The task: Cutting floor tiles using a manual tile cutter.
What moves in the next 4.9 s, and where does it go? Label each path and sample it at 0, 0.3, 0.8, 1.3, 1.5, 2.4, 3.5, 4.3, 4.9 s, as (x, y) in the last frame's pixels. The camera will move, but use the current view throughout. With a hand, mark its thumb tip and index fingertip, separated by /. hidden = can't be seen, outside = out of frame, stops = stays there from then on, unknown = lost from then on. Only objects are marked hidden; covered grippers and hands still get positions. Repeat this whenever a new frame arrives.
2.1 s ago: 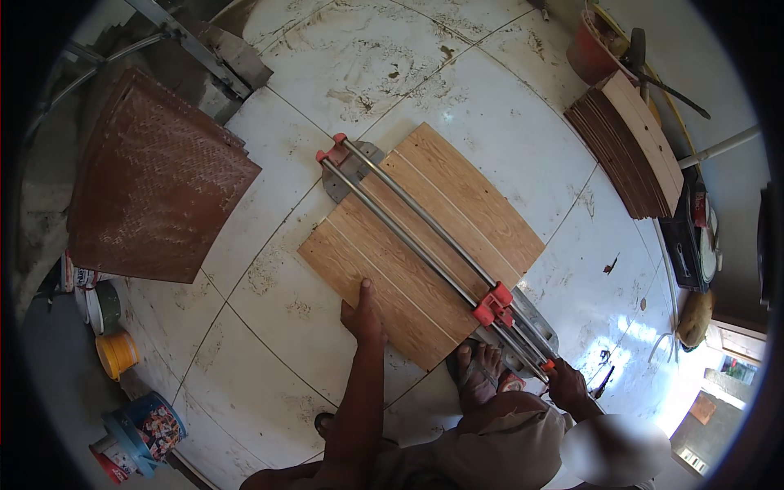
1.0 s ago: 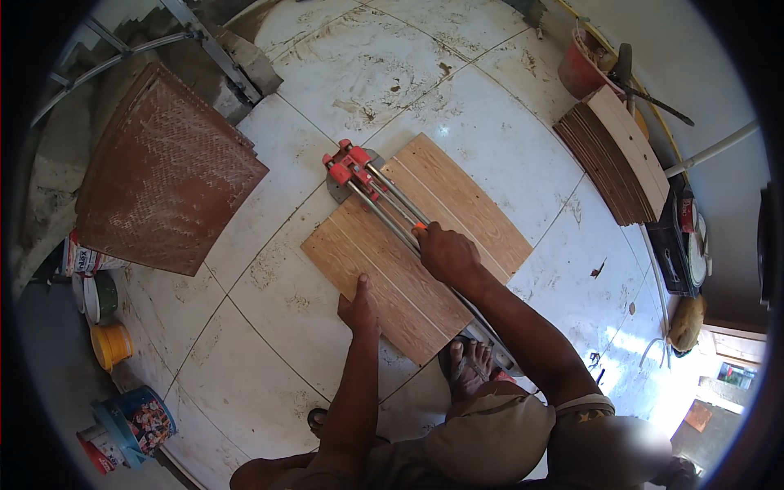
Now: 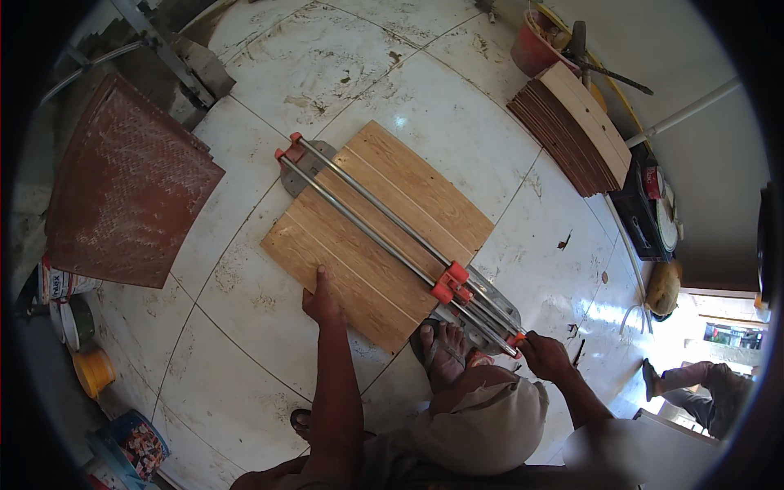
tile cutter's red sliding carriage with handle: (458, 289) (455, 288) (422, 259) (327, 180) (315, 171) (303, 164) stops
right hand: (520, 343)/(525, 345) (511, 342)/(514, 338) (486, 323)/(496, 323) (397, 239)/(418, 247) (378, 227)/(401, 236) (342, 215)/(370, 211) (370, 227)/(386, 228) stops

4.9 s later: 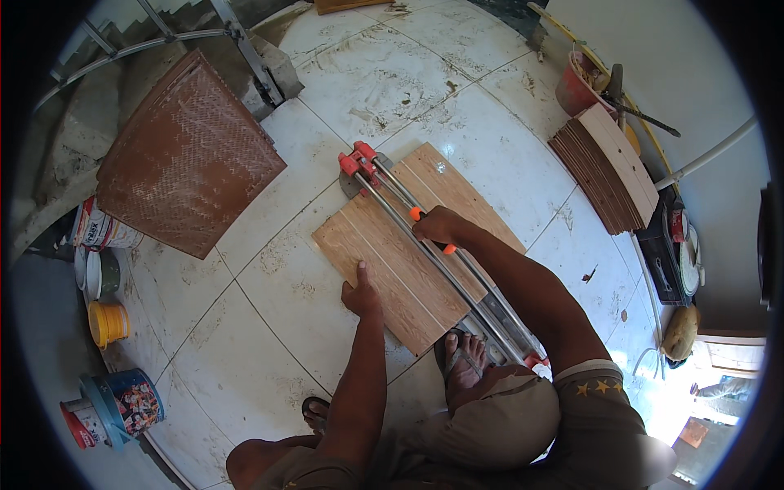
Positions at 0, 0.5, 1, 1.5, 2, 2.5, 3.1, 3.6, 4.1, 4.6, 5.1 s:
tile cutter's red sliding carriage with handle: (364, 165) (367, 165) (461, 273) (499, 325) stops
wood-look tile: (416, 245) (420, 245) (418, 242) (422, 240) (423, 240) (394, 265) (396, 262) (397, 265) (393, 268) (366, 293) (359, 281)
narrow wood-look tile piece: hidden hidden hidden hidden hidden (468, 215) (518, 206) (515, 202) (518, 197) stops
left hand: (361, 263)/(360, 276) (362, 261)/(361, 276) (360, 264)/(359, 277) (350, 267)/(356, 280) (348, 269)/(353, 275) (344, 274)/(353, 281) (343, 277)/(351, 280) (340, 278)/(349, 278) (338, 278)/(348, 278) (314, 306)/(329, 302) (302, 301)/(316, 292)
right hand: (417, 236)/(432, 238) (412, 225)/(430, 229) (519, 346)/(533, 350) (533, 380)/(547, 375) (491, 217)/(497, 223) (513, 207)/(521, 227) (557, 205)/(563, 230) (554, 208)/(561, 215) (543, 210)/(543, 217) (443, 352)/(444, 354) (411, 356)/(404, 344)

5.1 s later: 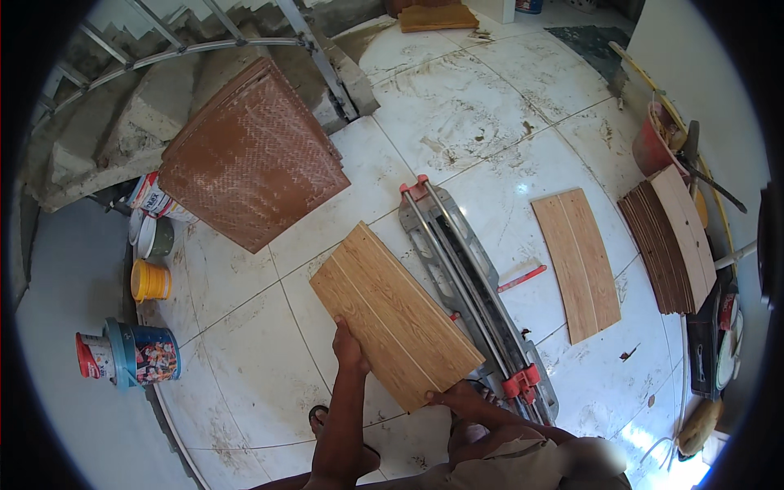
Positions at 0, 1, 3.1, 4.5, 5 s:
wood-look tile: (392, 316) (476, 164) (457, 146) stops
square wood-look tile: hidden hidden (295, 245) (380, 335) (394, 327)
left hand: (337, 317)/(355, 311) (332, 342)/(335, 346) (261, 292)/(247, 292) (308, 368)/(323, 378) (314, 354)/(328, 356)
right hand: (426, 396)/(424, 381) (498, 207)/(499, 193) (391, 207)/(362, 240) (451, 371)/(466, 371) (443, 393)/(473, 355)

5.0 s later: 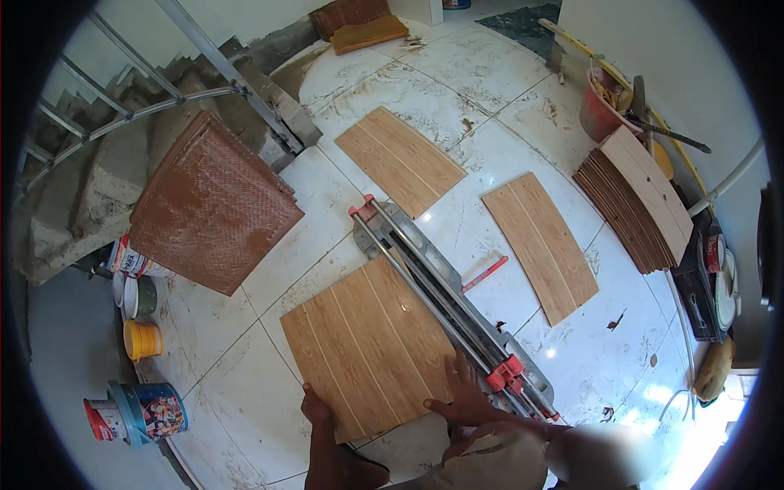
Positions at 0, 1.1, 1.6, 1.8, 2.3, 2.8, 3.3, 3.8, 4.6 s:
square wood-look tile: (371, 345) (388, 329) (392, 330) (394, 332) (409, 314) (418, 303) (423, 299) (424, 299) (430, 300)
left hand: (304, 384)/(319, 384) (325, 385)/(339, 384) (332, 384)/(346, 384) (338, 385)/(352, 385) (355, 364)/(371, 375) (376, 355)/(381, 365) (385, 353)/(386, 355) (384, 353)/(386, 355) (378, 353)/(379, 352)
right hand: (429, 399)/(451, 357) (487, 319)/(492, 318) (483, 315)/(488, 317) (484, 315)/(490, 317) (497, 306)/(510, 307) (504, 294)/(513, 294) (510, 286)/(521, 288) (513, 285)/(519, 281) (522, 275)/(538, 247)

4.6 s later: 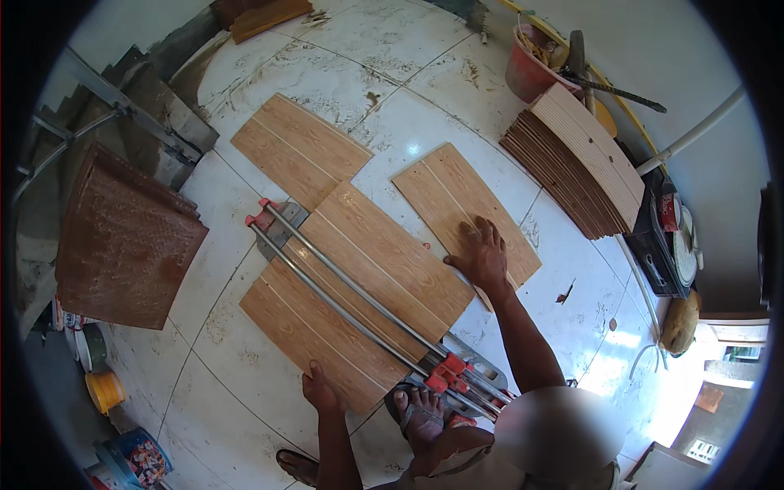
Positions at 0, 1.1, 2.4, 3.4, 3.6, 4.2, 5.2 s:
right hand: (452, 259)/(468, 225) (440, 273)/(450, 255) (435, 266)/(448, 253) (436, 264)/(455, 270) stops

